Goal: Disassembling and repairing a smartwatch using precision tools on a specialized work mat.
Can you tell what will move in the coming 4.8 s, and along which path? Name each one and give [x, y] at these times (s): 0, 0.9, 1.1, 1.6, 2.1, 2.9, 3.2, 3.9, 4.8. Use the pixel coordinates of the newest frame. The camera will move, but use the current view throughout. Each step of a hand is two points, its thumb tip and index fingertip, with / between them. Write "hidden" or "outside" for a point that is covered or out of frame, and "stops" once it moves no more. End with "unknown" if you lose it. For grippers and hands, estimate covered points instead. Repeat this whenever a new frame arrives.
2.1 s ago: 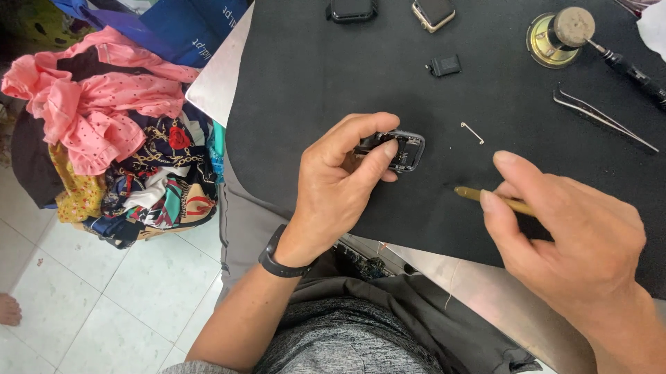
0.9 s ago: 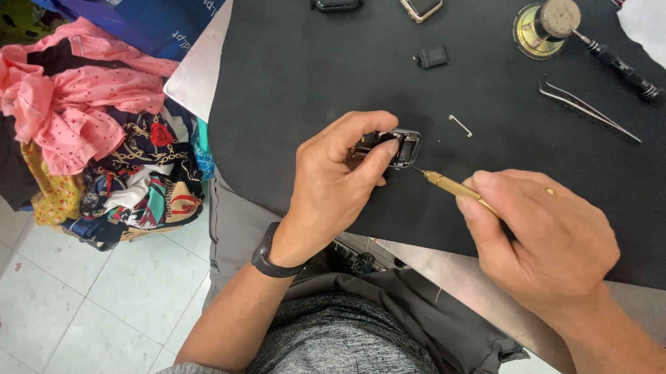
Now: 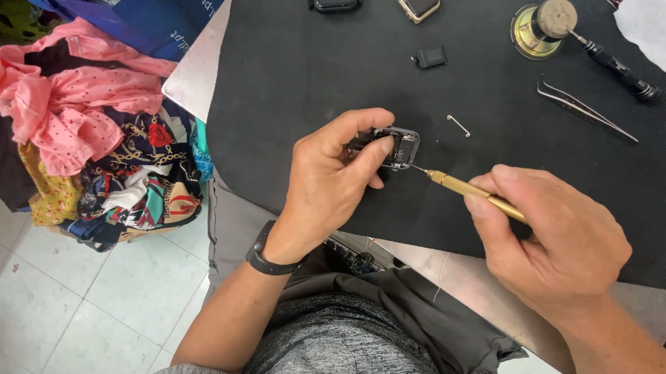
opened smartwatch body: [399, 149] [399, 149] [400, 149] [401, 150] [403, 152] [403, 156] [402, 156] [403, 157] [400, 168]
gold precision screwdriver: [484, 197] [483, 200] [482, 199] [476, 202] [464, 198] [423, 184] [419, 186] [434, 187] [464, 200]
left hand: [388, 142]/[392, 120] [389, 141]/[394, 119] [391, 141]/[394, 120] [390, 143]/[396, 125] [393, 143]/[401, 129] [395, 144]/[401, 127] [396, 144]/[403, 126] [386, 155]/[403, 128] [370, 165]/[401, 150]
right hand: [485, 180]/[489, 181] [485, 184]/[489, 186] [484, 184]/[488, 186] [478, 188]/[482, 188] [466, 188]/[466, 176] [438, 175]/[425, 154] [437, 179]/[418, 160] [438, 177]/[432, 163] [477, 192]/[475, 200]

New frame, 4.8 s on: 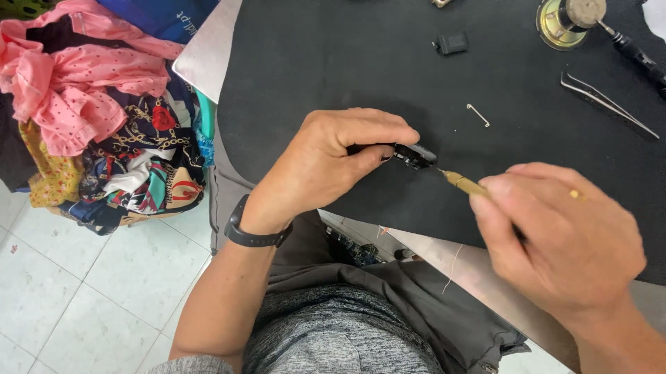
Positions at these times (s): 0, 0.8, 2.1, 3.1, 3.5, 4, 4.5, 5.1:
gold precision screwdriver: [479, 190] [470, 185] [461, 191] [471, 195] [469, 192] [465, 190] [461, 189] [429, 180]
left hand: [383, 151]/[417, 136] [369, 153]/[414, 126] [380, 151]/[412, 136] [381, 136]/[410, 114] [380, 145]/[411, 128] [381, 138]/[413, 119] [382, 144]/[415, 125] [373, 151]/[408, 147]
right hand: [492, 182]/[489, 191] [472, 175]/[477, 169] [464, 189]/[477, 194] [475, 189]/[483, 193] [474, 191]/[481, 190] [470, 180]/[473, 184] [463, 181]/[470, 180] [437, 185]/[448, 181]

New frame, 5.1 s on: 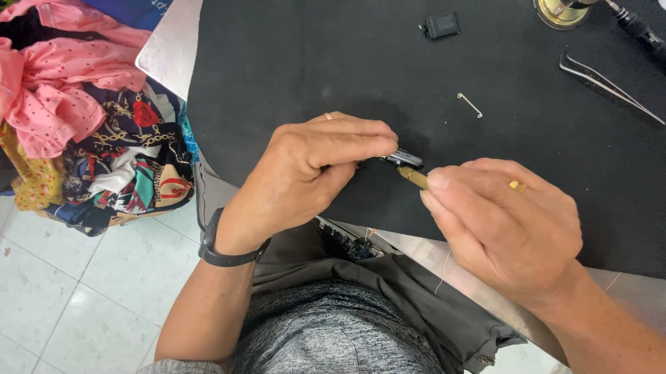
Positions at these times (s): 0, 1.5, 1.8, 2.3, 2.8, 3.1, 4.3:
opened smartwatch body: [401, 159] [397, 147] [397, 144] [393, 146] [394, 152] [398, 155] [408, 160]
gold precision screwdriver: [420, 181] [431, 180] [438, 180] [446, 192] [447, 197] [444, 192] [512, 184]
left hand: [360, 149]/[396, 146] [374, 143]/[390, 125] [371, 139]/[388, 119] [372, 134]/[390, 115] [372, 137]/[392, 117] [373, 143]/[395, 124] [392, 135]/[418, 144]
right hand: [429, 185]/[440, 183] [441, 180]/[447, 190] [448, 182]/[459, 191] [452, 200]/[466, 200] [453, 199]/[474, 202] [455, 197]/[463, 197] [552, 140]/[532, 143]

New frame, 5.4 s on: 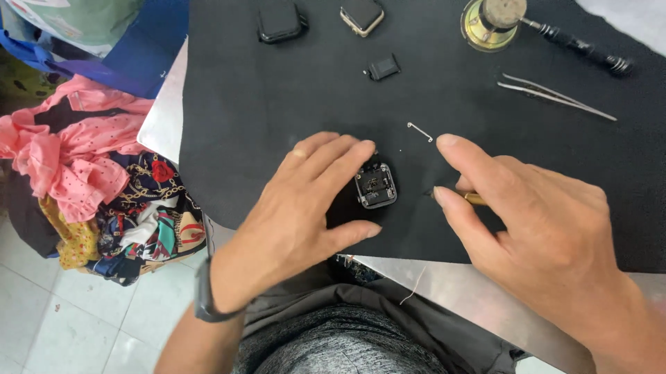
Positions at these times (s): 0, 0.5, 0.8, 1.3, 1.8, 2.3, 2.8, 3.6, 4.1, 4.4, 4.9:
opened smartwatch body: [376, 185] [373, 184] [365, 185] [362, 196] [380, 204] [373, 185] [380, 189] stops
gold precision screwdriver: [475, 198] [477, 197] [503, 191] [470, 203] [415, 257] [601, 116] outside [603, 2] [612, 2] [553, 90] [529, 139]
left hand: [378, 230]/[369, 145] [374, 210]/[353, 139] [362, 221]/[308, 123] [354, 233]/[298, 135] [375, 228]/[364, 169] [357, 205]/[380, 152] [374, 204]/[370, 166] [358, 169]/[363, 178] [361, 170]/[360, 178] [358, 152]/[346, 131] [411, 155]/[409, 135]
right hand: [450, 171]/[451, 147] [454, 166]/[459, 151] [489, 180]/[534, 126] [458, 182]/[488, 146] [400, 222]/[385, 203] [662, 72]/[624, 40] outside outside outside [566, 58]/[599, 6] [541, 117]/[577, 70]

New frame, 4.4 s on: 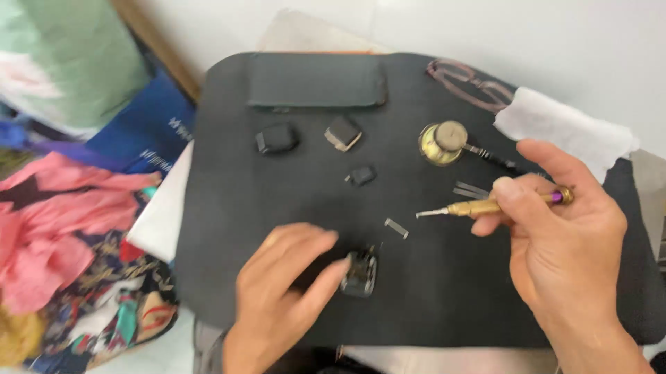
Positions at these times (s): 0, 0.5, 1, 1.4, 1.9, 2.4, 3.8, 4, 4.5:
gold precision screwdriver: [496, 205] [485, 245] [468, 243] [452, 242] [447, 244] [454, 243] [478, 284] [477, 288] [434, 305]
left hand: [345, 260]/[333, 241] [392, 263]/[389, 247] [395, 267]/[389, 254] [394, 267]/[392, 258] [389, 265]/[389, 260] [387, 263]/[386, 261] stops
right hand: [501, 183]/[517, 146] [491, 230]/[511, 193] [473, 232]/[490, 194] [459, 231]/[467, 195] [455, 232]/[461, 200] [460, 232]/[470, 197] [466, 262]/[514, 244] [463, 267]/[510, 249] [429, 311]/[458, 323]

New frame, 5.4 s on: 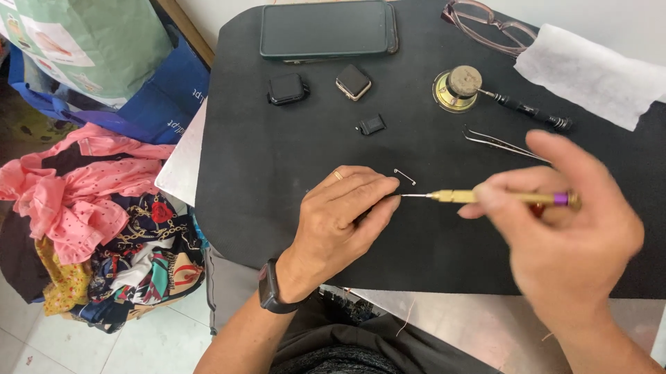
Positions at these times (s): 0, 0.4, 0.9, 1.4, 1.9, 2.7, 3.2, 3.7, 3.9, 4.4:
opened smartwatch body: [373, 228] [373, 228] [373, 228] [360, 220] [360, 224] [363, 254] [370, 231] [356, 207] [361, 206] [366, 240]
gold precision screwdriver: [489, 197] [485, 185] [501, 187] [487, 223] [498, 240] [462, 281] [557, 232] [533, 232] [509, 242] [447, 247]
left hand: [397, 193]/[395, 186] [400, 198]/[394, 185] [333, 220]/[335, 184] [350, 240]/[358, 185] [357, 241]/[364, 183] [376, 269]/[323, 201] [373, 242]/[376, 211] [372, 232]/[349, 214] [354, 212]/[342, 225] [354, 239]/[357, 241]
right hand: [486, 184]/[527, 138] [491, 169]/[502, 134] [505, 170]/[531, 127] [471, 208]/[512, 161] [493, 227]/[495, 222] [453, 286]/[491, 246] [595, 233]/[562, 228] [559, 229]/[542, 233] [506, 224]/[575, 196] [436, 229]/[443, 233]

